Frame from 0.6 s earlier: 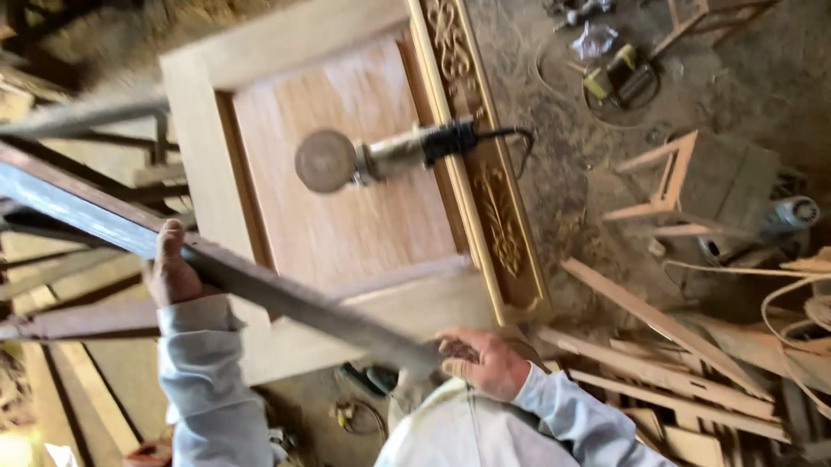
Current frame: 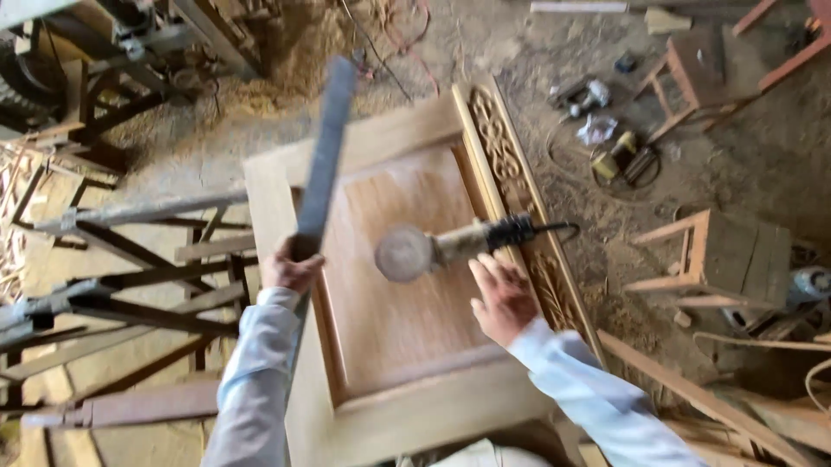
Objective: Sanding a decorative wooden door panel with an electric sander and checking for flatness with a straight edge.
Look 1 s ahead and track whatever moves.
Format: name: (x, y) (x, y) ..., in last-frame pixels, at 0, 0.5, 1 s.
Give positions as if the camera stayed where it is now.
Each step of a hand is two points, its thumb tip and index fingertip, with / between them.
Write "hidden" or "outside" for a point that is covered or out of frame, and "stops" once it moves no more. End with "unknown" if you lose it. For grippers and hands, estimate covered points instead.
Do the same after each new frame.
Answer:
long metal straight edge: (309, 233) (339, 218) (340, 244)
electric disc sander: (452, 245) (495, 283) outside
left hand: (321, 255)/(304, 239) (343, 248)/(327, 227) outside
right hand: (475, 299)/(471, 263) (477, 299)/(483, 261) outside

